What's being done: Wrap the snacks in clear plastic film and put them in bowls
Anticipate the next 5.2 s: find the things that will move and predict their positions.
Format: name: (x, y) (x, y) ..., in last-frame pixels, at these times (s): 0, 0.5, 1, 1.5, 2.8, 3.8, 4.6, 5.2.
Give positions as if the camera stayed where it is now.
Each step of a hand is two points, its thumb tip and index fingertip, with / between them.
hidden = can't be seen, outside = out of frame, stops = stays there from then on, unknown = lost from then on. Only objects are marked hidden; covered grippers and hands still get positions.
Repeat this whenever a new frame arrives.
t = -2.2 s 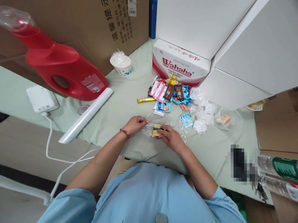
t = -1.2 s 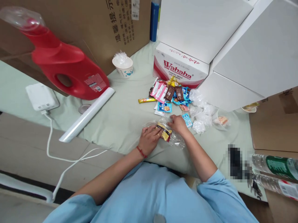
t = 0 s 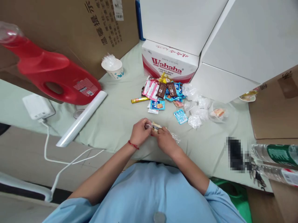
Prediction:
yellow snack packet: (156, 128) (159, 130) (155, 128) (153, 124) hidden (220, 109) stops
clear plastic film sheet: (159, 130) (165, 134) (155, 128) (153, 125) hidden (220, 109) stops
clear plastic film sheet: (189, 106) (189, 106) (189, 106) (189, 106) (189, 106) (182, 122) (171, 136) (167, 141)
left hand: (151, 127)/(151, 126) (157, 141)/(161, 129) (156, 140)/(162, 132) (137, 143)/(140, 138) (142, 138)/(144, 134) (151, 131)/(153, 131) (163, 128)/(158, 136) (162, 129)/(160, 142)
right hand: (158, 136)/(151, 132) (173, 141)/(173, 136) (159, 125)/(157, 125) (146, 130)/(151, 124) unknown

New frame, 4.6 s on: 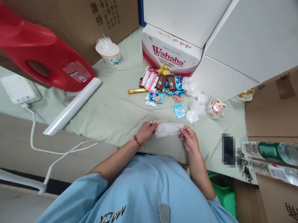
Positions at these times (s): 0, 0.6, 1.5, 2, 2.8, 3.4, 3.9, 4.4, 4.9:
clear plastic film sheet: (168, 129) (164, 134) (169, 132) (163, 133) (166, 127) (163, 130) (159, 129) (155, 131) (155, 131)
left hand: (160, 121)/(155, 129) (159, 122)/(156, 135) (155, 118)/(154, 120) (161, 130)/(156, 125) (143, 121)/(145, 114) (129, 132)/(131, 135) (146, 122)/(150, 115) (144, 124)/(149, 115) (145, 124)/(149, 116)
right hand: (181, 128)/(181, 129) (171, 131)/(169, 130) (190, 149)/(187, 146) (160, 124)/(160, 124) (183, 125)/(183, 126) (184, 127)/(183, 122) (146, 142)/(142, 137) (167, 84)/(174, 81) (157, 86)/(162, 85)

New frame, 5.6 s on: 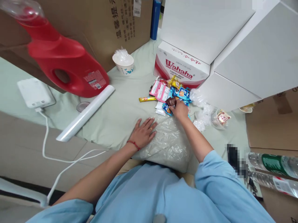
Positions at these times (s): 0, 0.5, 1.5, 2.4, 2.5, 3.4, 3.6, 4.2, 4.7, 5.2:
clear plastic film sheet: (166, 141) (166, 141) (166, 141) (166, 136) (165, 132) (166, 128) (166, 128) (159, 130) (164, 133) (168, 134)
brown snack packets: (172, 103) (172, 102) (162, 134) (169, 136) (169, 136) (170, 132) (169, 132) (165, 132) stops
left hand: (155, 132)/(158, 123) (155, 132)/(158, 123) (152, 136)/(155, 125) (144, 141)/(146, 141) (145, 132)/(145, 132) (164, 137)/(169, 132) (163, 137)/(168, 132) (144, 118)/(145, 117) (157, 132)/(157, 130) (168, 144)/(172, 136)
right hand: (170, 106)/(176, 101) (172, 107)/(176, 99) (168, 137)/(162, 129) (189, 146)/(184, 147) (189, 136)/(185, 136) (170, 120)/(172, 113) (171, 120)/(170, 119) (169, 139)/(161, 135) (168, 141)/(162, 137) (182, 136)/(182, 132)

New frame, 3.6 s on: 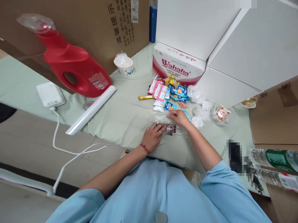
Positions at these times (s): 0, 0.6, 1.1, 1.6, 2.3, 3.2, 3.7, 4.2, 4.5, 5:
clear plastic film sheet: (165, 125) (158, 126) (162, 129) (167, 130) (157, 126) (238, 118) (225, 115) (219, 111) (221, 114) (221, 114)
brown snack packets: (167, 128) (162, 128) (162, 129) (165, 129) (157, 126) (238, 118) (225, 115) (219, 111) (221, 114) (221, 114)
left hand: (161, 133)/(166, 128) (142, 115)/(144, 115) (154, 127)/(154, 126) (166, 139)/(170, 132) (159, 145)/(166, 137) (146, 132)/(149, 129) stops
right hand: (169, 116)/(168, 116) (167, 135)/(159, 131) (166, 137)/(159, 132) (179, 132)/(180, 128) (157, 124)/(160, 124) (248, 119)/(243, 115) (230, 116)/(229, 115) (225, 111)/(222, 110) (214, 114)/(210, 113) (199, 112)/(200, 113)

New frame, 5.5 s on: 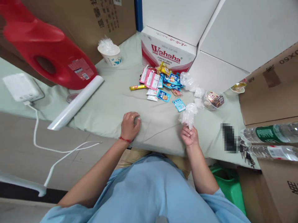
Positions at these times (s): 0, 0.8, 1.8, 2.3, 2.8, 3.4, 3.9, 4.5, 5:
clear plastic film sheet: (189, 116) (173, 127) (157, 122) (169, 120) (162, 122) (160, 122) (160, 125) (164, 128) (159, 123)
left hand: (139, 119)/(140, 117) (157, 124)/(157, 127) (153, 117)/(154, 120) (169, 123)/(165, 122) (143, 112)/(142, 117) (140, 112)/(142, 118) (133, 120)/(130, 119) (145, 121)/(150, 112) (153, 126)/(155, 127)
right hand: (187, 122)/(190, 124) (168, 136)/(167, 136) (157, 115)/(160, 120) (168, 115)/(169, 120) (181, 118)/(182, 124) (170, 123)/(167, 119) (179, 113)/(180, 119) (176, 114)/(178, 118) (173, 111)/(175, 115)

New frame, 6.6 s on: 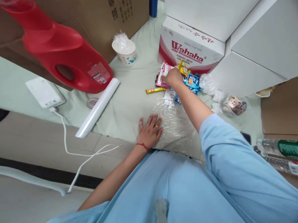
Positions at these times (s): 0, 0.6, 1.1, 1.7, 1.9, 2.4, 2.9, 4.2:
clear plastic film sheet: (175, 124) (175, 124) (175, 124) (175, 124) (175, 124) (173, 129) (175, 129) (172, 130)
pink and white snack packets: (164, 76) (171, 73) (170, 123) (174, 126) (177, 126) (177, 126) (177, 126) (170, 126)
left hand: (162, 128)/(163, 118) (162, 128)/(163, 118) (161, 128)/(163, 118) (160, 127)/(161, 116) (155, 131)/(156, 119) (149, 139)/(152, 139) (150, 133)/(154, 132) (149, 136)/(155, 128)
right hand: (160, 77)/(171, 70) (171, 87)/(175, 70) (173, 131)/(169, 116) (176, 133)/(173, 119) (186, 152)/(182, 143) (197, 150)/(192, 150) (200, 134)/(200, 139) (172, 135)/(169, 119)

